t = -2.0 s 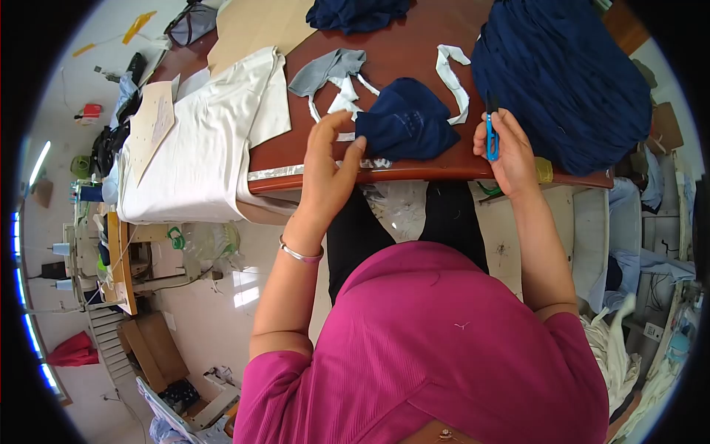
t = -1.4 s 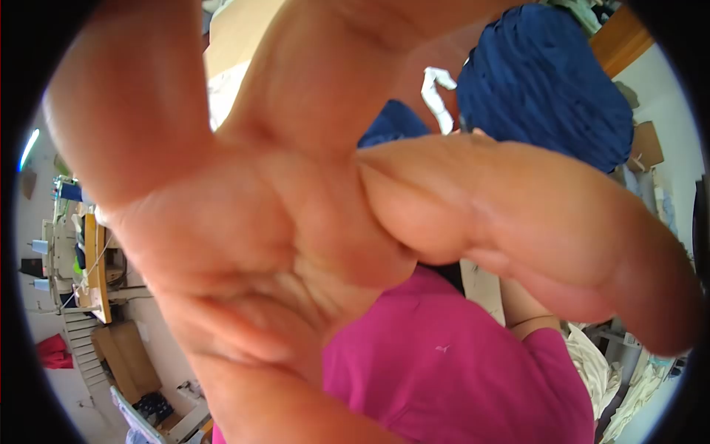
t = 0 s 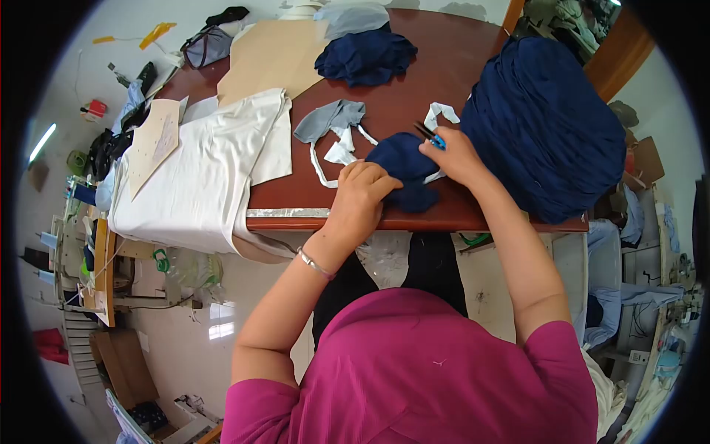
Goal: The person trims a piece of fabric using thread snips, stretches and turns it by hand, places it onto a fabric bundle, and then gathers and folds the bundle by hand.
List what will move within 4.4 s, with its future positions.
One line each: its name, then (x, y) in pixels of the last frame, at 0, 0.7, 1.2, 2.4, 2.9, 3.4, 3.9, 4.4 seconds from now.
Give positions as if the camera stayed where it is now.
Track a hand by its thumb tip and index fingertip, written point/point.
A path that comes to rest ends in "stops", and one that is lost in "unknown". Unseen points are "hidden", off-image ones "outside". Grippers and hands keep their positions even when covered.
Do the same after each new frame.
small navy fabric piece: (404, 166) (404, 219) (364, 224) (380, 231) (382, 231) (390, 237) (377, 223) (377, 223)
blue-handled thread snips: (432, 137) (402, 144) (425, 183) (417, 219) (426, 219) (440, 213) (417, 241) (420, 219)
left hand: (377, 197)/(395, 181) (392, 190)/(383, 148) (356, 193)/(363, 193) (359, 206)/(368, 208) (361, 209)/(371, 212) (362, 224)/(360, 214) (354, 208)/(363, 191) (354, 208)/(348, 181)
right hand: (421, 145)/(431, 143) (384, 164)/(390, 169) (392, 199)/(392, 183) (402, 222)/(409, 210) (406, 214)/(410, 204) (411, 215)/(420, 208) (403, 233)/(402, 230) (405, 222)/(408, 205)

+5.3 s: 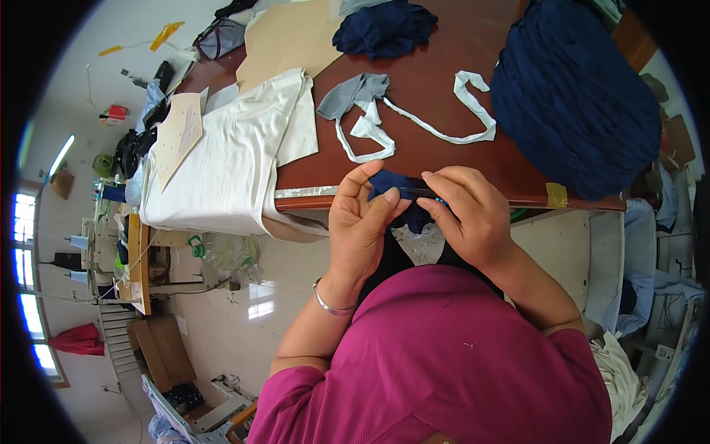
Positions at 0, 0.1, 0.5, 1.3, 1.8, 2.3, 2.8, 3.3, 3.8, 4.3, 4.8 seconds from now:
small navy fabric piece: (402, 195) (402, 195) (404, 197) (403, 199) (416, 193) (397, 211) (340, 192) (357, 211) (388, 213) (387, 222) (387, 209)
blue-handled thread snips: (424, 191) (419, 190) (451, 191) (452, 176) (448, 142) (429, 177) (434, 97) (440, 104) stops
left hand: (391, 194)/(379, 164) (391, 194)/(380, 164) (392, 198)/(378, 167) (393, 206)/(375, 166) (364, 168)/(365, 172) (368, 189)/(373, 175) (315, 187)/(324, 156) (312, 191)/(336, 169) (338, 199)/(391, 192) (355, 200)/(359, 186) (328, 189)/(322, 165)
right hand: (427, 201)/(430, 176) (427, 203)/(430, 181) (432, 197)/(437, 172) (427, 194)/(429, 174) (436, 145)/(437, 160) (400, 180)/(402, 190) (443, 109)/(442, 97) (386, 173)/(355, 197) (411, 170)/(397, 174) (402, 189)/(399, 202) (441, 161)/(447, 191)

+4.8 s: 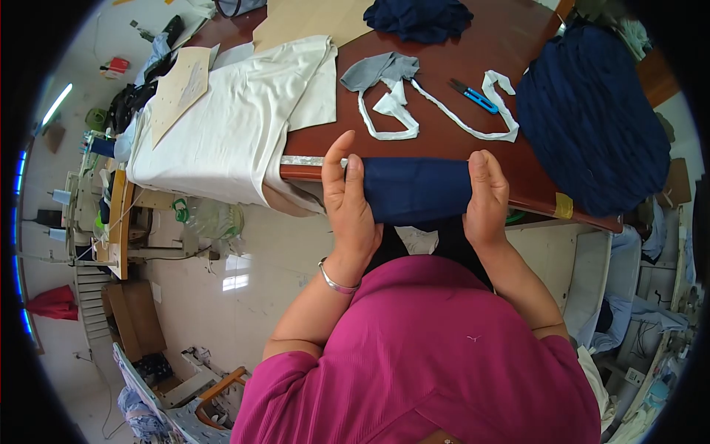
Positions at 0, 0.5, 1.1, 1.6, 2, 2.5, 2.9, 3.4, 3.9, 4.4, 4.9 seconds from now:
small navy fabric piece: (415, 190) (425, 191) (442, 180) (431, 192) (436, 190) (416, 203) (433, 184) (430, 198) (439, 196) (434, 197) (394, 201)
left hand: (354, 159)/(351, 133) (374, 151)/(371, 126) (406, 176)/(423, 171) (374, 150)/(391, 151) (397, 153)/(429, 151) (378, 146)/(399, 150) (396, 154)/(418, 153) (388, 147)/(413, 147) (386, 140)/(401, 144) (386, 151)/(423, 151) (375, 149)/(397, 158)
right hand: (477, 151)/(476, 182) (467, 142)/(447, 150) (461, 149)/(444, 164) (463, 149)/(440, 153) (451, 160)/(433, 154) (432, 202)/(419, 190) (458, 156)/(437, 155) (443, 182)/(429, 160) (472, 149)/(452, 145) (466, 142)/(440, 149) (430, 186)/(423, 185)

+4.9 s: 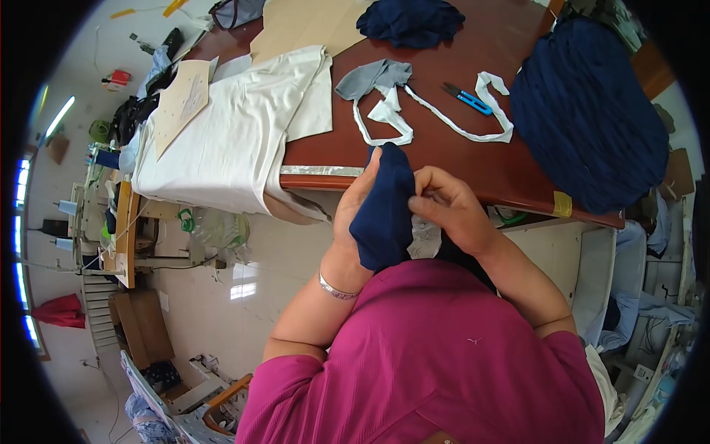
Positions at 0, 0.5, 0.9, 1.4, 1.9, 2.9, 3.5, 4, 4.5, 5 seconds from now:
small navy fabric piece: (386, 206) (405, 204) (420, 190) (426, 191) (439, 187) (413, 201) (429, 186) (431, 182) (439, 176) (436, 176)
left hand: (366, 157)/(387, 165) (370, 157)/(388, 151) (355, 149)/(375, 150) (376, 148)/(395, 149) (402, 154)/(419, 157) (373, 145)/(392, 150) (370, 142)/(390, 141) (379, 143)/(401, 141) (406, 156)/(431, 152) (391, 142)/(422, 135)
right hand: (420, 191)/(415, 190) (436, 179)/(413, 187) (479, 152)/(463, 165) (471, 142)/(448, 150) (458, 155)/(435, 151) (437, 187)/(419, 186) (467, 146)/(447, 144) (466, 134)/(441, 136) (453, 160)/(436, 152) (471, 138)/(448, 137)

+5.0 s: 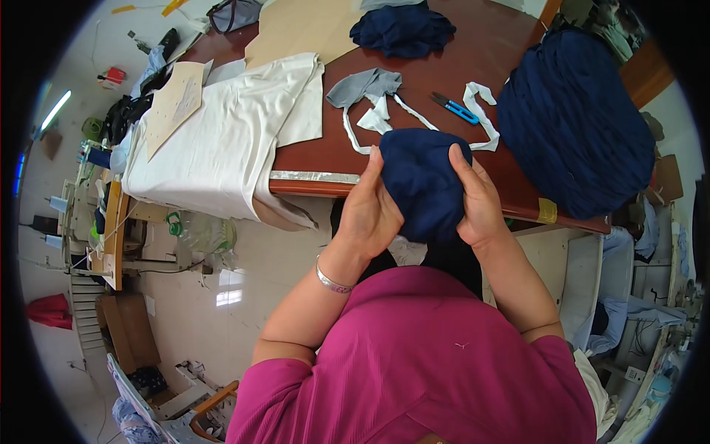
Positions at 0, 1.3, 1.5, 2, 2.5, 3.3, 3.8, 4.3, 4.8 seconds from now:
small navy fabric piece: (423, 182) (400, 199) (401, 204) (409, 187) (412, 192) (428, 185) (421, 188) (422, 186) (404, 204)
left hand: (380, 148)/(410, 143) (359, 155)/(389, 153) (366, 157)/(394, 155) (350, 160)/(375, 155) (363, 141)/(385, 141) (392, 150)/(409, 150) (382, 143)/(411, 145) (379, 133)/(402, 136) (404, 171)/(404, 138)
right hand: (457, 146)/(435, 144) (426, 185)/(404, 187) (422, 196)/(396, 189) (465, 145)/(443, 153) (429, 169)/(409, 167) (471, 130)/(447, 134) (443, 151)/(425, 145) (456, 138)/(439, 134) (435, 174)/(434, 175)

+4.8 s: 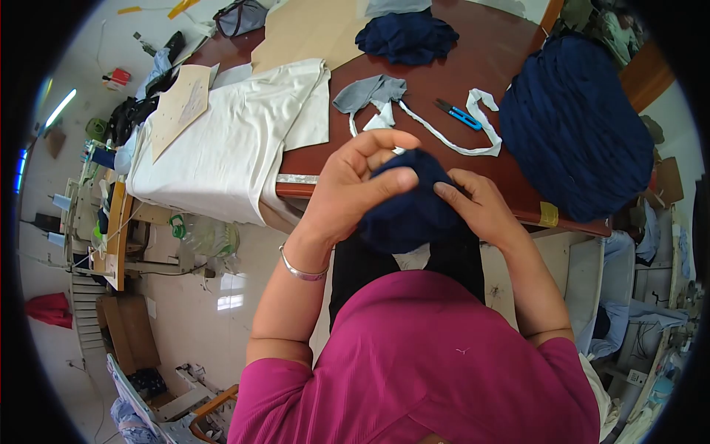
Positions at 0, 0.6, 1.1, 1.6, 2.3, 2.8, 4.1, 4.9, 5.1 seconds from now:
small navy fabric piece: (410, 206) (408, 237) (454, 190) (446, 175) hidden (589, 105) stops
left hand: (412, 174)/(411, 142) (449, 237)/(463, 178) (465, 223)/(479, 150) (478, 136)/(477, 105) unknown
right hand: (440, 178)/(439, 179) (458, 239)/(438, 201) (531, 160)/(524, 172) (591, 176)/(586, 179) unknown

